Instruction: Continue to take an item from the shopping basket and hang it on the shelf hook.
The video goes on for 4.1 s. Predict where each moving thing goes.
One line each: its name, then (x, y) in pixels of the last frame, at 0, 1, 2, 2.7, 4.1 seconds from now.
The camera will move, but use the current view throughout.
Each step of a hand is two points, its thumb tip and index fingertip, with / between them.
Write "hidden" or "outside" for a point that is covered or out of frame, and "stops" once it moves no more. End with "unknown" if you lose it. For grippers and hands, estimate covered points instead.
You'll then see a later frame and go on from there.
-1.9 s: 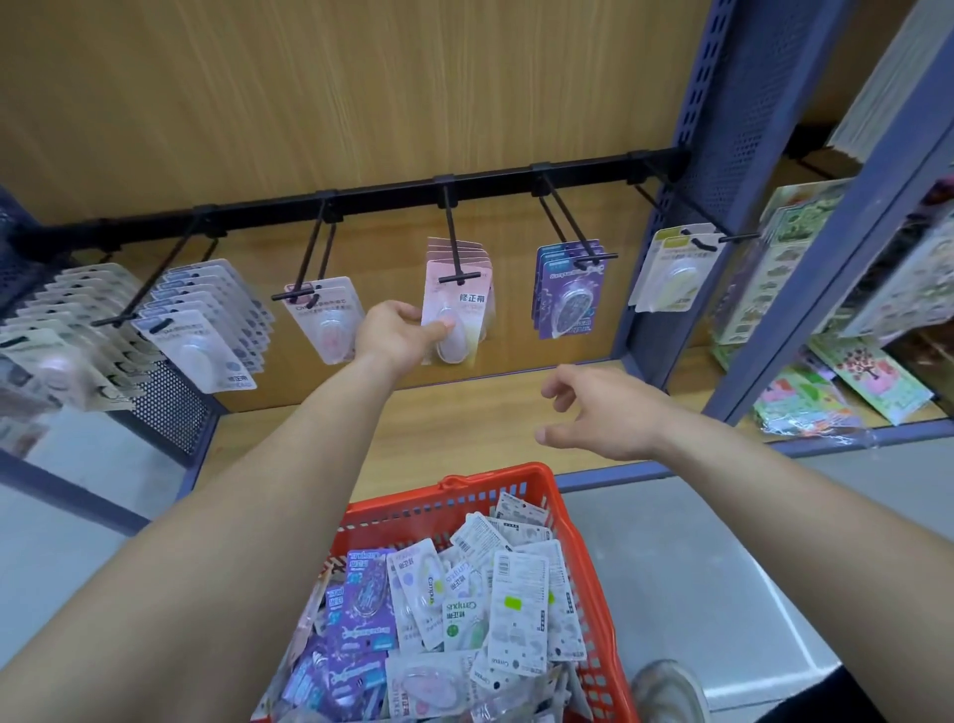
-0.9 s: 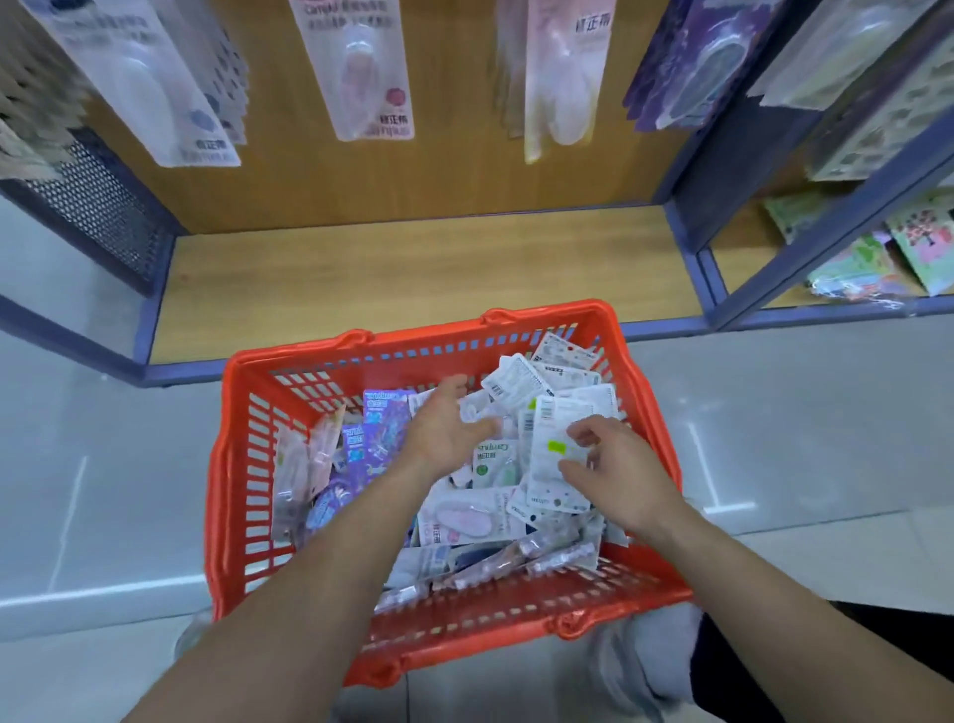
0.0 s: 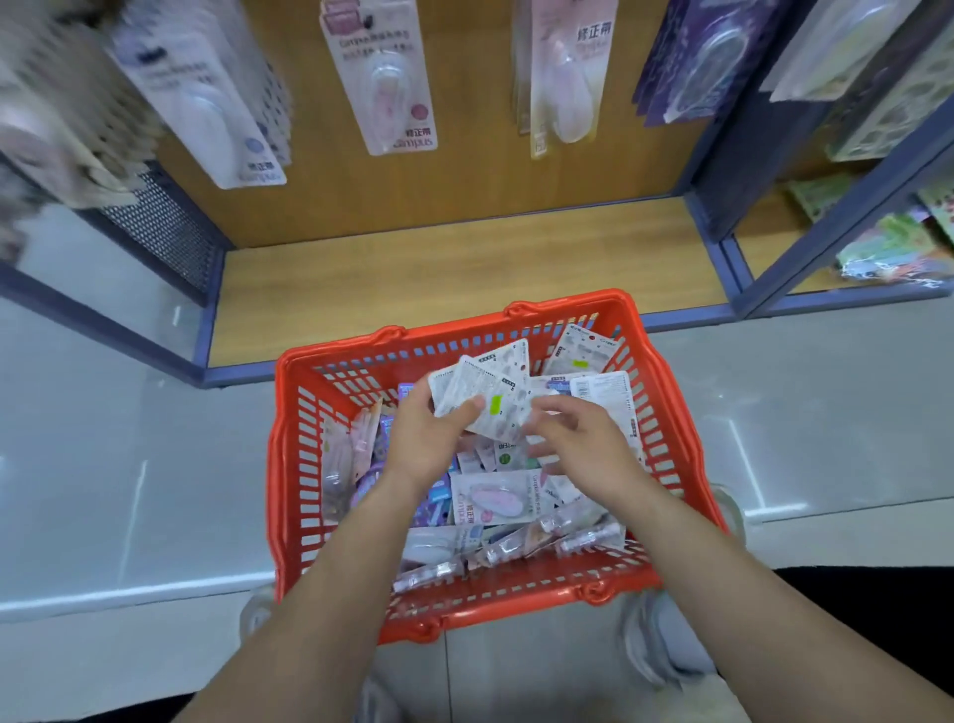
green Campus correction tape pack: (514, 453) (489, 434) (425, 421) (372, 422) (484, 445)
left hand: (481, 401)/(469, 380) (499, 436)/(491, 420) (435, 417)/(433, 401) (385, 421)/(380, 409) (490, 438)/(492, 425)
right hand: (531, 412)/(524, 409) (584, 377)/(584, 355) (576, 422)/(562, 371) (516, 407)/(520, 399) (549, 422)/(562, 397)

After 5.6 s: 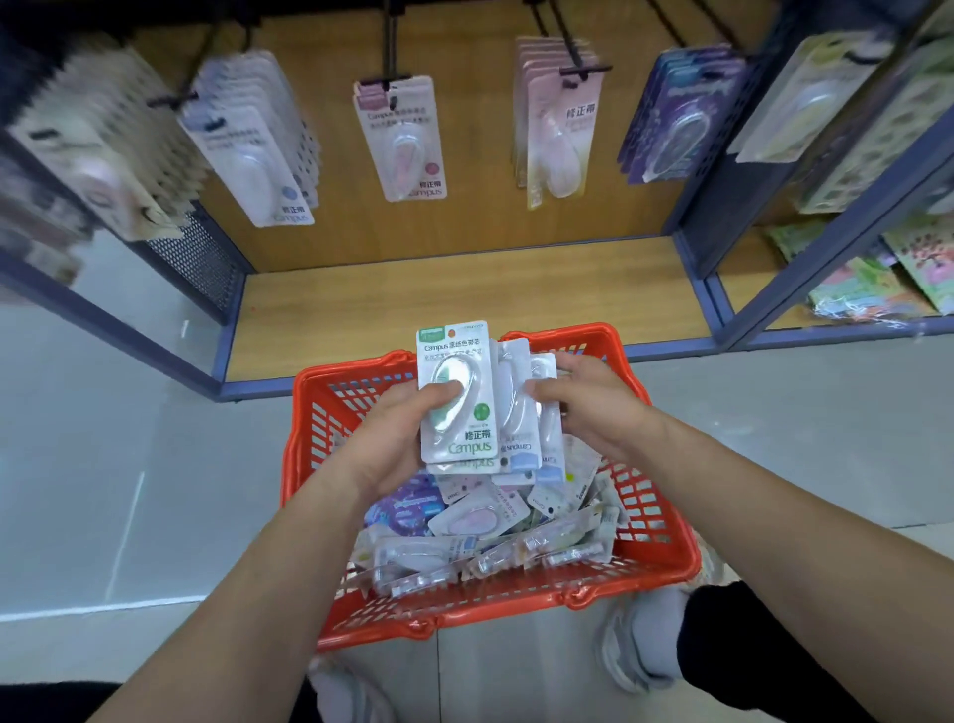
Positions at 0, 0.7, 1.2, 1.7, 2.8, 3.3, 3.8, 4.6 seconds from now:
green Campus correction tape pack: (456, 392) (372, 388) (393, 346) (410, 348) (393, 372) (436, 387) (408, 363) (323, 350)
green Campus correction tape pack: (465, 465) (445, 401) (435, 437) (448, 438) (420, 465) (472, 478) (440, 457) (299, 362)
blue Campus correction tape pack: (516, 405) (499, 432) (480, 359) (471, 321) (502, 393) (512, 323) (503, 303) (412, 344)
blue Campus correction tape pack: (547, 420) (577, 429) (533, 403) (513, 352) (528, 426) (548, 265) (540, 238) (360, 320)
left hand: (461, 393)/(476, 392) (377, 405)/(409, 371) (391, 341)/(421, 332) (403, 344)/(432, 329) (402, 368)/(423, 365) (434, 388)/(457, 370) (405, 364)/(425, 349) (358, 337)/(339, 316)
right hand: (523, 393)/(512, 374) (509, 421)/(487, 351) (464, 353)/(463, 297) (470, 351)/(475, 318) (487, 399)/(495, 323) (503, 290)/(554, 255) (493, 306)/(538, 245) (428, 331)/(417, 310)

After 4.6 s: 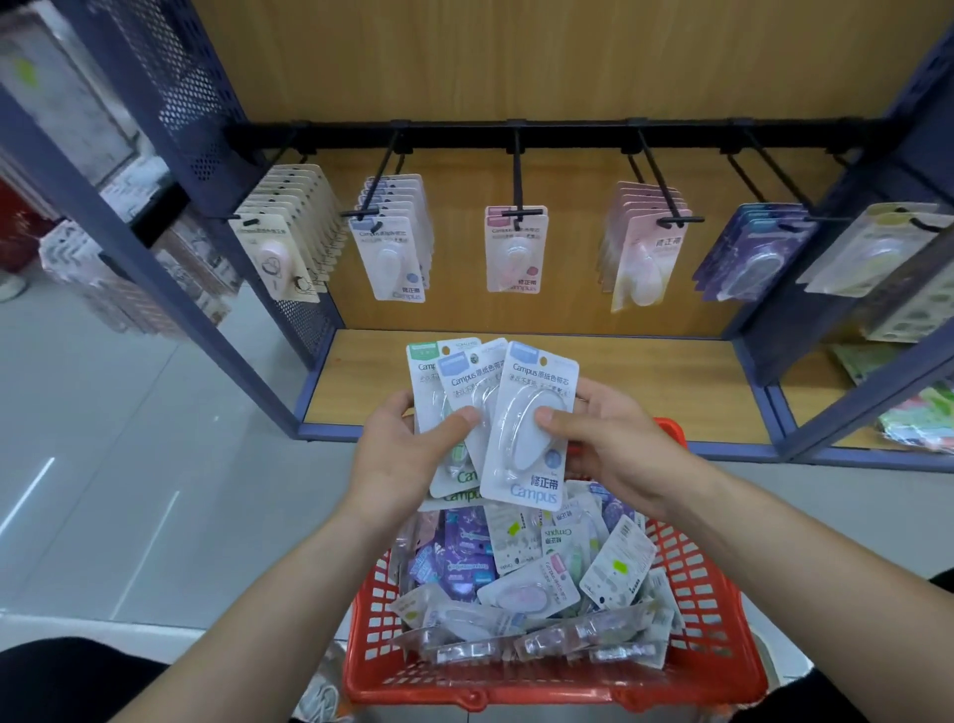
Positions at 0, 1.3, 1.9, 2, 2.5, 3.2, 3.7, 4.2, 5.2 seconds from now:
green Campus correction tape pack: (444, 417) (256, 354) (276, 348) (277, 347) (293, 340) (298, 339) (301, 342) (360, 340) (655, 258)
green Campus correction tape pack: (423, 425) (265, 427) (291, 419) (293, 416) (290, 410) (257, 341) (257, 336) (313, 322) (542, 267)
blue Campus correction tape pack: (529, 426) (380, 267) (352, 242) (352, 242) hidden hidden hidden hidden hidden
blue Campus correction tape pack: (477, 397) (306, 359) (326, 345) (330, 343) (377, 278) (380, 273) (387, 259) (385, 250) (385, 250)
left hand: (476, 411)/(458, 391) (284, 350)/(273, 329) (301, 335)/(293, 321) (304, 330)/(297, 321) (304, 334)/(288, 323) (310, 334)/(284, 316) (312, 339)/(290, 320) (372, 342)/(335, 312) (561, 281)/(549, 230)
right hand: (534, 414)/(522, 393) (391, 253)/(407, 264) (358, 327)/(357, 330) (348, 353)/(360, 339) (387, 289)/(403, 281) (388, 286)/(406, 279) (393, 266)/(412, 269) (398, 308)/(391, 326) (682, 224)/(668, 216)

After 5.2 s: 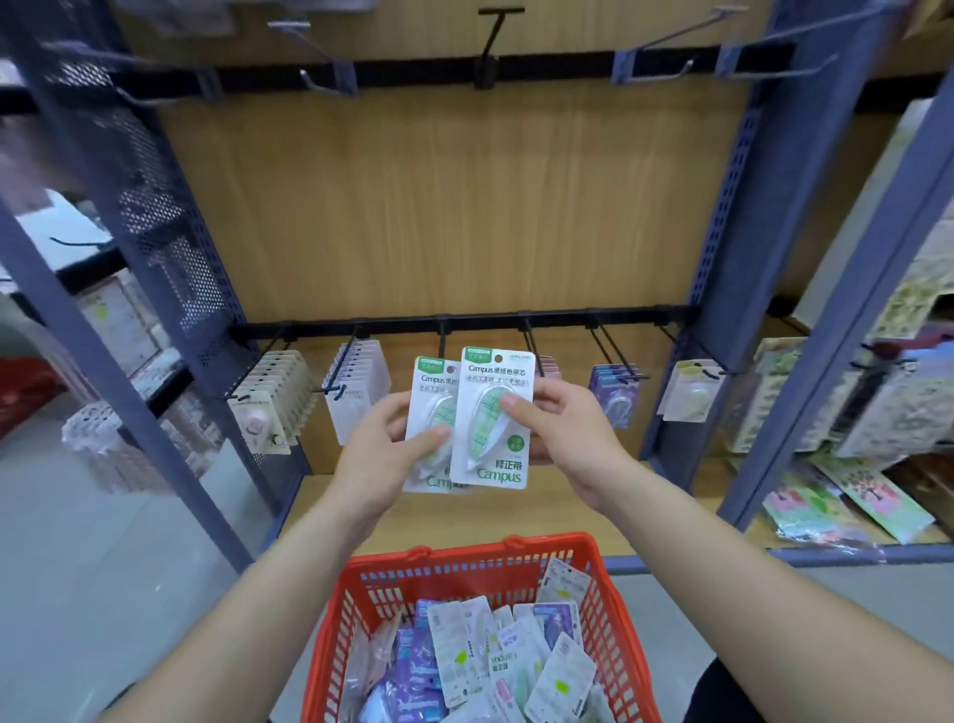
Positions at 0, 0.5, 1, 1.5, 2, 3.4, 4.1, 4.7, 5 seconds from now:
green Campus correction tape pack: (493, 417) (401, 267) (312, 222) (304, 239) (275, 232) (132, 143) hidden hidden hidden
green Campus correction tape pack: (434, 425) (264, 260) (113, 149) (109, 138) (135, 149) hidden hidden hidden hidden
green Campus correction tape pack: (455, 650) (455, 650) (455, 650) (455, 650) (455, 650) (455, 650) (455, 650) (455, 643) (455, 628)
left hand: (444, 433)/(438, 403) (251, 252)/(237, 227) (97, 141)/(92, 110) (99, 134)/(87, 90) (121, 138)/(125, 112) (178, 334)/(176, 310) (403, 668)/(389, 644) (442, 647)/(434, 643) (449, 630)/(440, 629)
right hand: (505, 398)/(500, 393) (412, 241)/(407, 247) (313, 191)/(314, 199) (302, 210)/(304, 216) (272, 202)/(279, 212) (277, 313)/(309, 297) (487, 648)/(503, 625) (494, 635)/(499, 622) (479, 575)/(467, 588)

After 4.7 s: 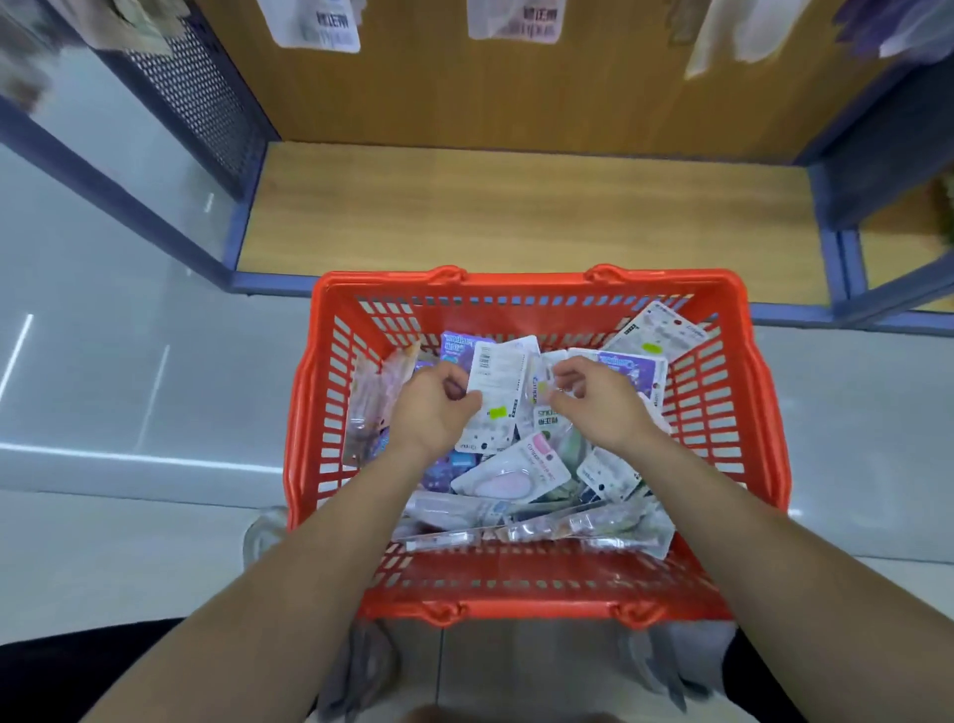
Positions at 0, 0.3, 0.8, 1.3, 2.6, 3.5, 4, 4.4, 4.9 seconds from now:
green Campus correction tape pack: (493, 397) (497, 385) (578, 413) (570, 425) (523, 400) (548, 396) (575, 382) (598, 377) (545, 167)
purple Campus correction tape pack: hidden hidden (517, 373) (520, 369) (457, 408) (457, 378) (468, 429) (444, 401) (293, 161)
left hand: (475, 398)/(465, 396) (488, 386)/(476, 386) (524, 410)/(510, 388) (516, 369)/(493, 338) (435, 410)/(443, 352) (457, 374)/(436, 352) (483, 442)/(462, 388) (452, 399)/(460, 366) (345, 165)/(300, 93)
right hand: (547, 392)/(553, 375) (540, 321)/(517, 335) (621, 419)/(602, 387) (568, 421)/(593, 416) (513, 391)/(512, 383) (550, 385)/(542, 376) (571, 369)/(576, 355) (593, 350)/(589, 340) (507, 166)/(522, 148)

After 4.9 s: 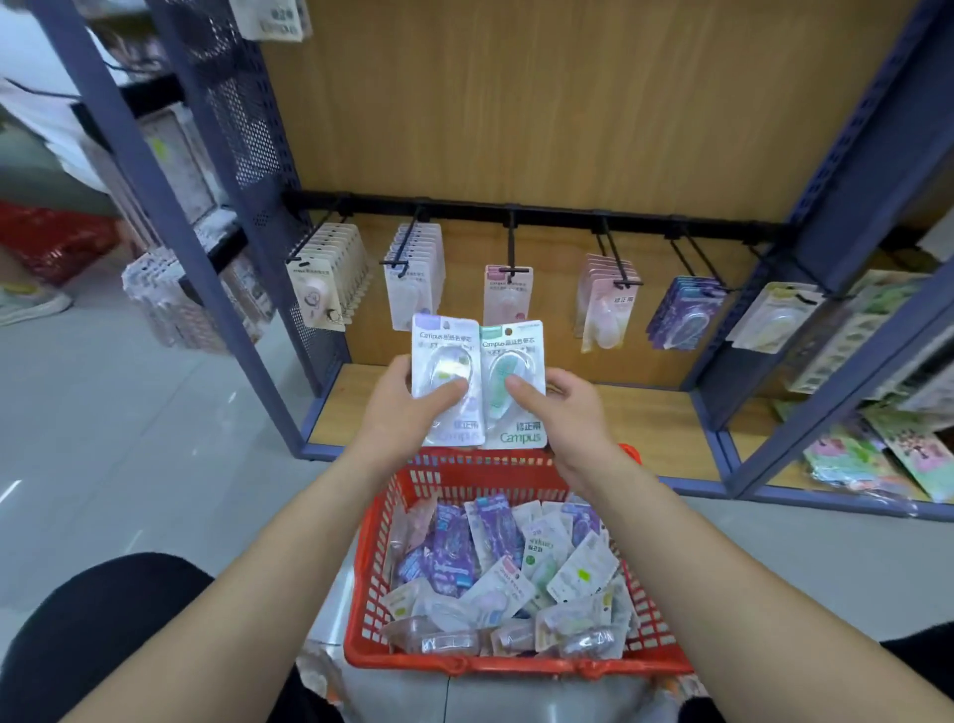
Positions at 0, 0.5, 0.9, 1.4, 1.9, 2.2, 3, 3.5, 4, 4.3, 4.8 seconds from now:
green Campus correction tape pack: (513, 385) (344, 133) outside outside outside outside outside stops
purple Campus correction tape pack: (447, 380) (236, 153) (180, 146) (163, 137) (144, 139) (148, 138) (402, 124) outside outside outside outside
purple Campus correction tape pack: hidden hidden hidden hidden hidden hidden (344, 182) (338, 96) (319, 97) (321, 85) (360, 96)
left hand: (463, 382)/(447, 363) (284, 176)/(260, 146) (237, 174)/(216, 149) (221, 163)/(199, 139) (207, 161)/(185, 143) (209, 159)/(186, 143) (351, 177)/(344, 154) (351, 99)/(331, 60) (335, 97)/(314, 68) (338, 85)/(316, 59) (365, 106)/(335, 73)
right hand: (504, 384)/(508, 380) (384, 140)/(389, 149) outside outside outside outside (428, 130)/(432, 146) outside outside outside (378, 94)/(382, 93)

